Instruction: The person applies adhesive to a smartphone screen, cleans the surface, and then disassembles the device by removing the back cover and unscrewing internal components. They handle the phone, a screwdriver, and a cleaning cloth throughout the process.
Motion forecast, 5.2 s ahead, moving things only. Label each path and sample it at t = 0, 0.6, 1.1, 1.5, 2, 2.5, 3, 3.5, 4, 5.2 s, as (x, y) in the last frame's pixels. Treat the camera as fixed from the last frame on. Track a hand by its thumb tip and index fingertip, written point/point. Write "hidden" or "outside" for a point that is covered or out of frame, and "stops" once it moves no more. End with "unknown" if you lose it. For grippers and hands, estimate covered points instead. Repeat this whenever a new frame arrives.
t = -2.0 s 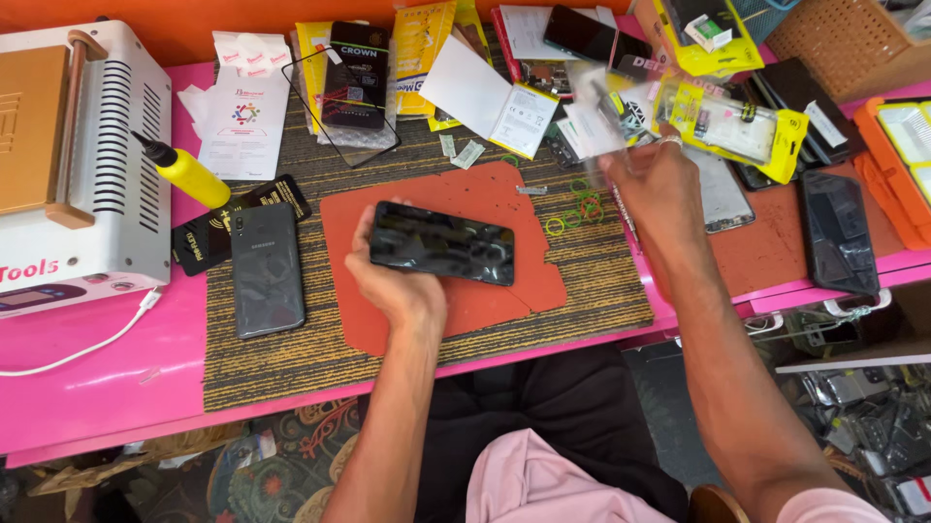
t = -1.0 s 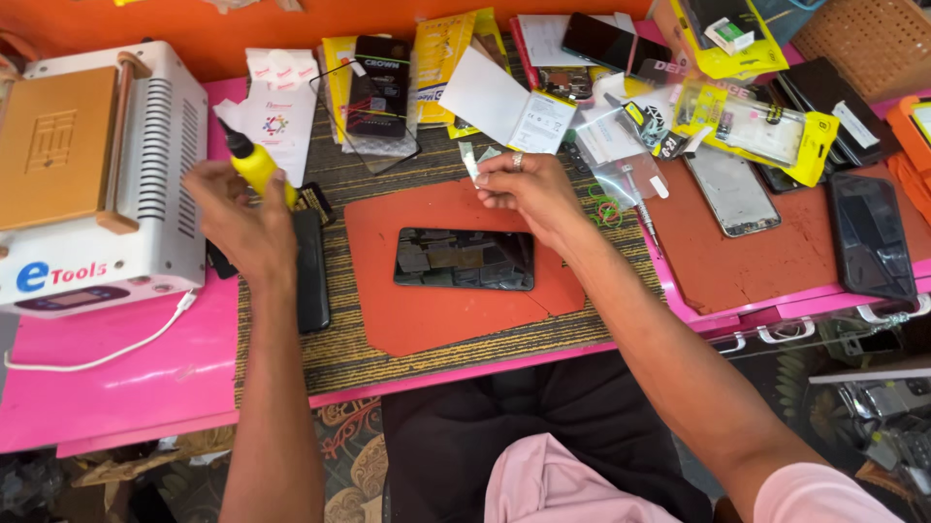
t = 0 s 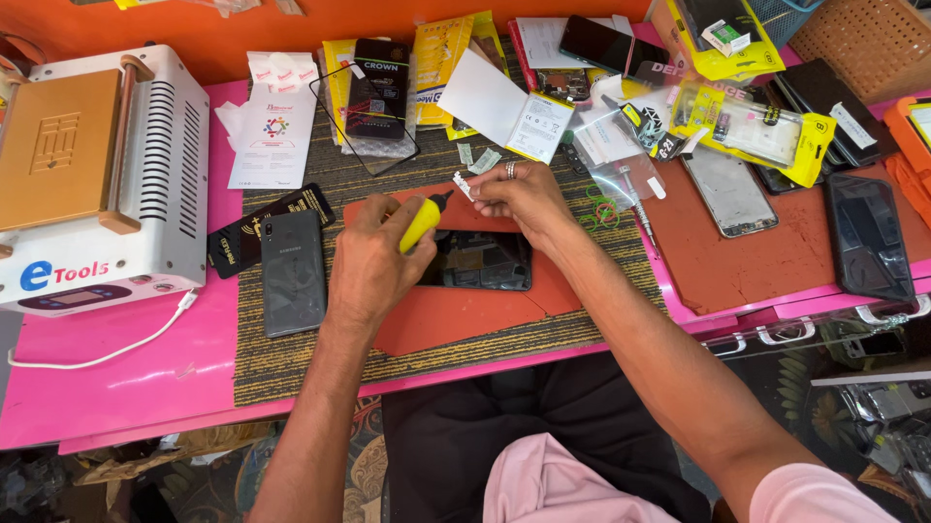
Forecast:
black smartphone: (467, 260) (467, 260) (467, 260) (467, 260) (463, 261) (463, 262) (465, 262) (451, 231) (467, 235) (473, 205)
yellow bottle with black nozzle: (422, 221) (230, 168) (210, 179) (204, 186) stops
small silver razor blade: (463, 185) (473, 197) (456, 202) (459, 206) (431, 232) (421, 229) (430, 205) (435, 179) (463, 188) (482, 151)
left hand: (429, 234)/(419, 198) (243, 178)/(168, 145) (237, 193)/(154, 162) (250, 216)/(152, 185) (414, 302)/(371, 196) (415, 301)/(363, 193) (409, 301)/(366, 192) (371, 196)/(376, 161) (385, 185)/(435, 171) (412, 143)/(452, 141)
right hand: (478, 189)/(471, 187) (479, 199)/(484, 192) (467, 206)/(467, 198) (471, 209)/(470, 200) (444, 231)/(435, 224) (436, 228)/(428, 220) (440, 204)/(435, 198) (449, 188)/(447, 179) (473, 194)/(471, 186) (490, 163)/(487, 156)

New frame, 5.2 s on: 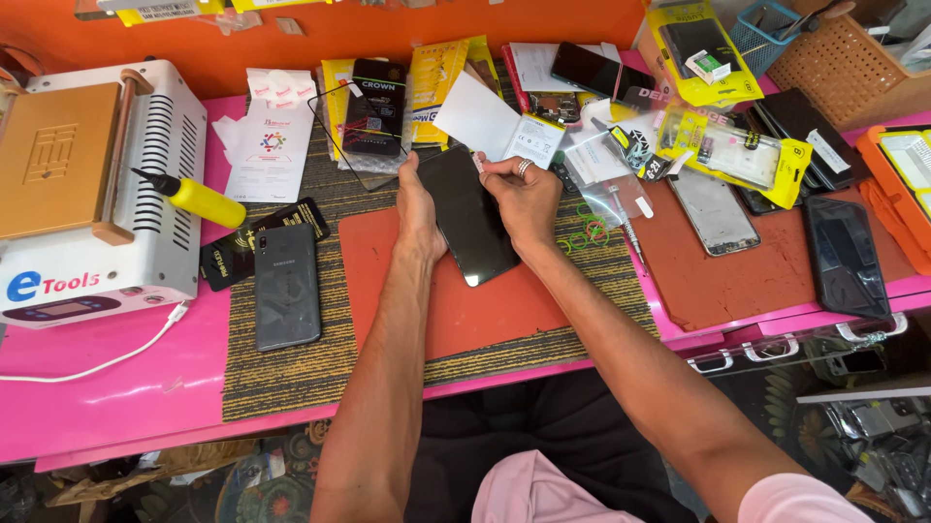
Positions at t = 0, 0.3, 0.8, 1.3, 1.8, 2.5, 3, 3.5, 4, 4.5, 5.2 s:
small silver razor blade: (479, 163) (478, 163) (474, 157) (473, 156) (472, 150) (472, 152) (470, 149) (463, 144) (470, 161) stops
right hand: (486, 175)/(484, 168) (485, 172)/(483, 166) (481, 169)/(478, 162) (480, 170)/(480, 161) (480, 159)/(479, 153) (480, 164)/(479, 157) (478, 159)/(477, 154) (475, 152)/(474, 146) (478, 167)/(477, 162) stops

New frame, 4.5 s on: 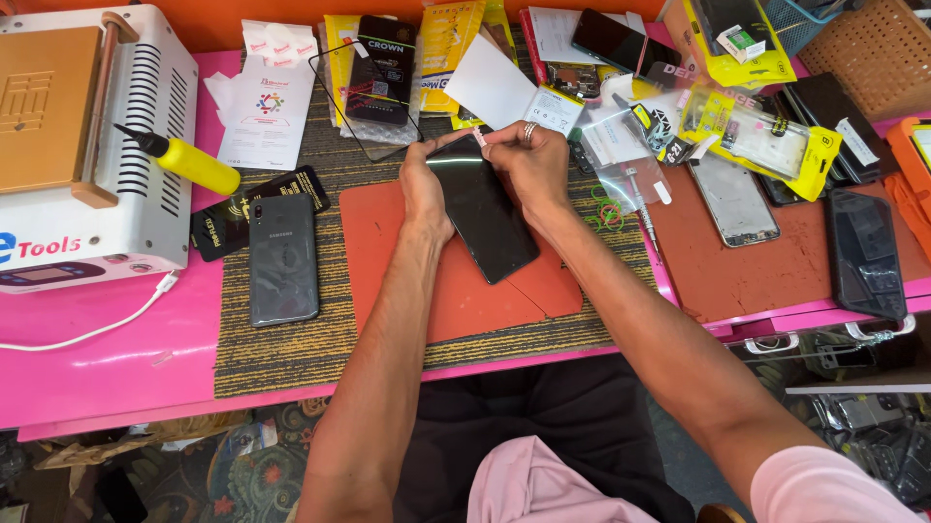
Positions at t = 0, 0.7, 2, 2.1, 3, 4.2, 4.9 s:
black smartphone: (482, 208) (480, 208) (478, 206) (477, 206) (477, 207) (500, 200) (499, 199)
small silver razor blade: (479, 138) (480, 139) (490, 161) (490, 161) (488, 161) (488, 177) (491, 174)
left hand: (427, 143)/(470, 130) (427, 143)/(471, 130) (422, 139)/(467, 127) (421, 139)/(468, 127) (421, 139)/(466, 127) (446, 194)/(441, 169) (446, 192)/(443, 165)
right hand: (487, 151)/(485, 142) (492, 149)/(490, 142) (500, 169)/(500, 164) (500, 169)/(500, 163) (501, 172)/(499, 164) (507, 180)/(497, 169) (512, 177)/(502, 169)

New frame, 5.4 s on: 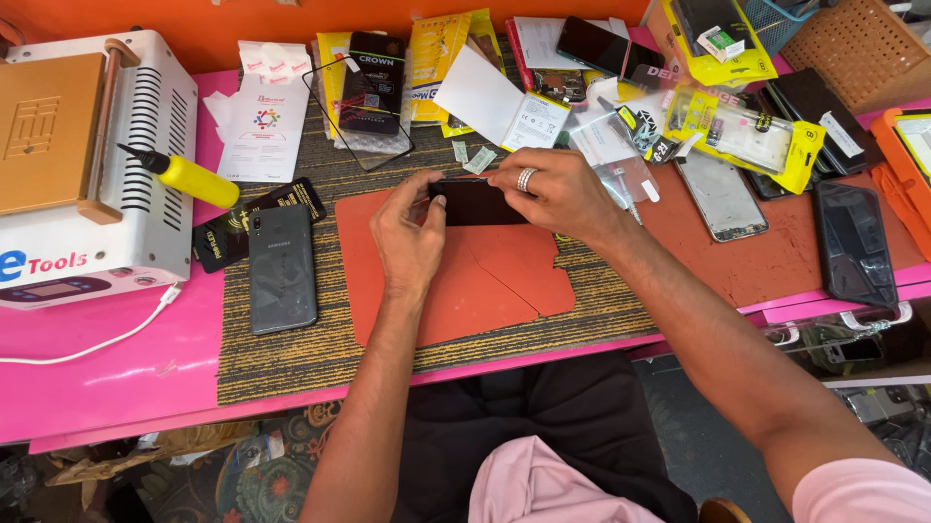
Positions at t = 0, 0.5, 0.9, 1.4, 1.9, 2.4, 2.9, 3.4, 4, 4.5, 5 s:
black smartphone: (492, 202) (502, 204) (504, 205) (504, 205) (506, 205) (506, 207) (506, 207) (502, 209) (503, 208) (511, 201) (490, 151)
small silver razor blade: (487, 176) (489, 183) (486, 182) (492, 174) (525, 168) (560, 162) stops
clear plastic film with tab: (617, 163) (617, 163) (617, 163) (617, 163) (619, 162) (620, 162) (735, 111) (614, 114) (631, 170) (564, 252) (490, 342)
left hand: (439, 198)/(436, 171) (467, 214)/(473, 184) (466, 210)/(474, 180) (462, 214)/(475, 176) (461, 216)/(477, 180) (465, 211)/(477, 185) (465, 213)/(479, 188) (464, 213)/(476, 186) (469, 216)/(479, 181) (486, 235)/(483, 171) (473, 189)/(464, 127)
right hand: (502, 185)/(492, 179) (508, 180)/(495, 173) (506, 179)/(493, 172) (504, 172)/(498, 164) (559, 126)/(551, 119) (598, 191)/(626, 131) (702, 130)/(703, 126) (598, 188)/(633, 119) (666, 179)/(666, 155) (510, 500)/(506, 510) (505, 332)/(491, 339)

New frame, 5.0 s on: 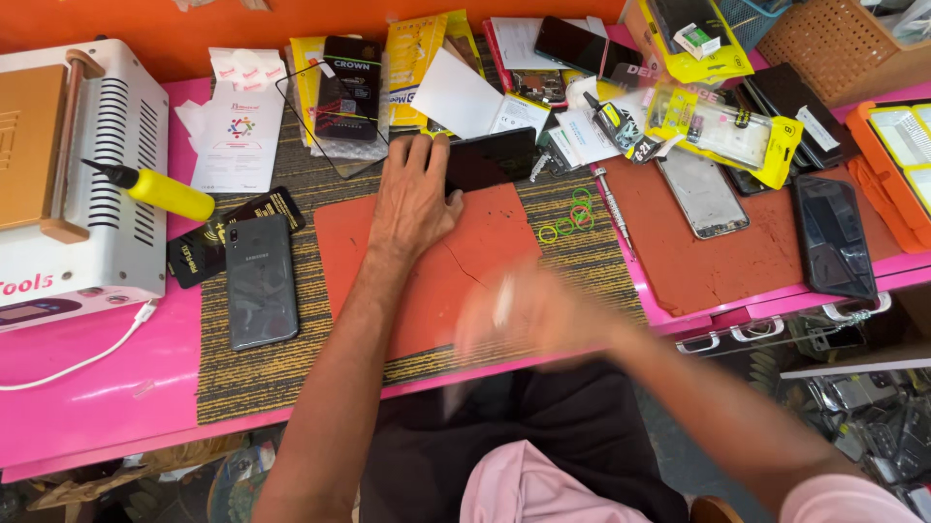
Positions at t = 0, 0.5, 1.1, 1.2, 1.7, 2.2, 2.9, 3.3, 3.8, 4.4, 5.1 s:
black smartphone: (473, 161) (467, 170) (470, 173) (470, 174) (469, 174) (470, 179) (477, 176) (477, 178) (477, 178) (450, 155) (429, 199)
clear plastic film with tab: (473, 356) (526, 213) (509, 218) (509, 218) (506, 218) (486, 229) (519, 224) (516, 231) (509, 232) (473, 168) (493, 128)
left hand: (458, 199)/(446, 138) (459, 202)/(448, 145) (459, 201)/(450, 151) (459, 201)/(450, 151) (458, 201)/(453, 154) (461, 196)/(455, 161) (461, 200)/(464, 160) (463, 204)/(466, 162) (463, 203)/(467, 166) (339, 134)/(357, 112) (355, 135)/(420, 121)
right hand: (489, 345)/(476, 352) (528, 159)/(532, 155) (509, 173)/(512, 164) (509, 173)/(512, 165) (506, 174)/(504, 161) (494, 175)/(493, 166) (516, 165)/(518, 160) (517, 170)/(515, 165) (511, 173)/(509, 167) (494, 146)/(499, 137) (466, 182)/(467, 182)

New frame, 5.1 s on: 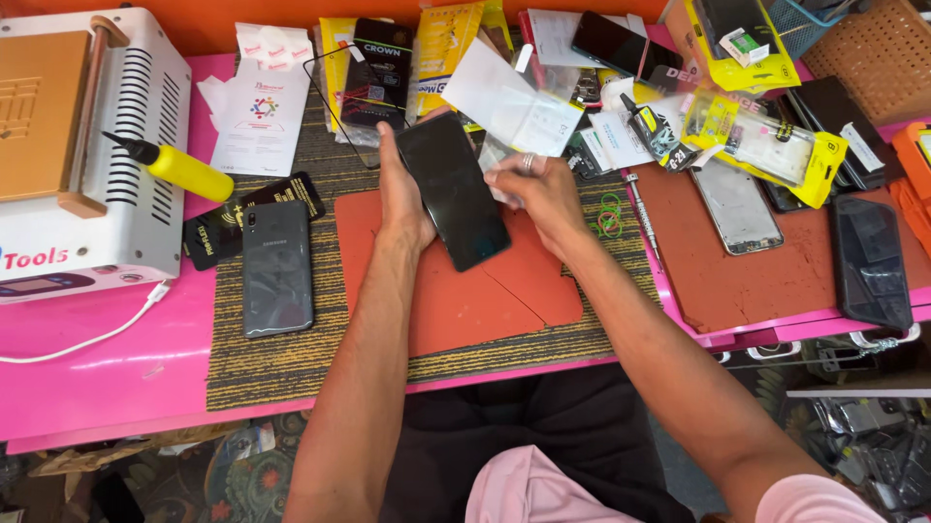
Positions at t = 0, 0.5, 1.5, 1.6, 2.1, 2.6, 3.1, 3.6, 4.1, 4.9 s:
clear plastic film with tab: (527, 123) (529, 85) (527, 162) (531, 164) (540, 172) (556, 191) (570, 194) (582, 182) (573, 184) (581, 185)
left hand: (380, 121)/(448, 109) (402, 125)/(465, 122) (384, 129)/(447, 121) (384, 129)/(447, 121) (383, 130)/(444, 121) (382, 132)/(438, 120) (375, 136)/(431, 122) (369, 140)/(420, 117) (380, 137)/(436, 120) (369, 143)/(419, 113)
right hand: (492, 176)/(493, 176) (492, 154)/(489, 159) (506, 222)/(503, 203) (509, 222)/(506, 214) (519, 236)/(514, 210) (520, 241)/(522, 212) (522, 243)/(525, 244) (522, 233)/(526, 230) (525, 252)/(528, 249) (528, 238)/(531, 236)

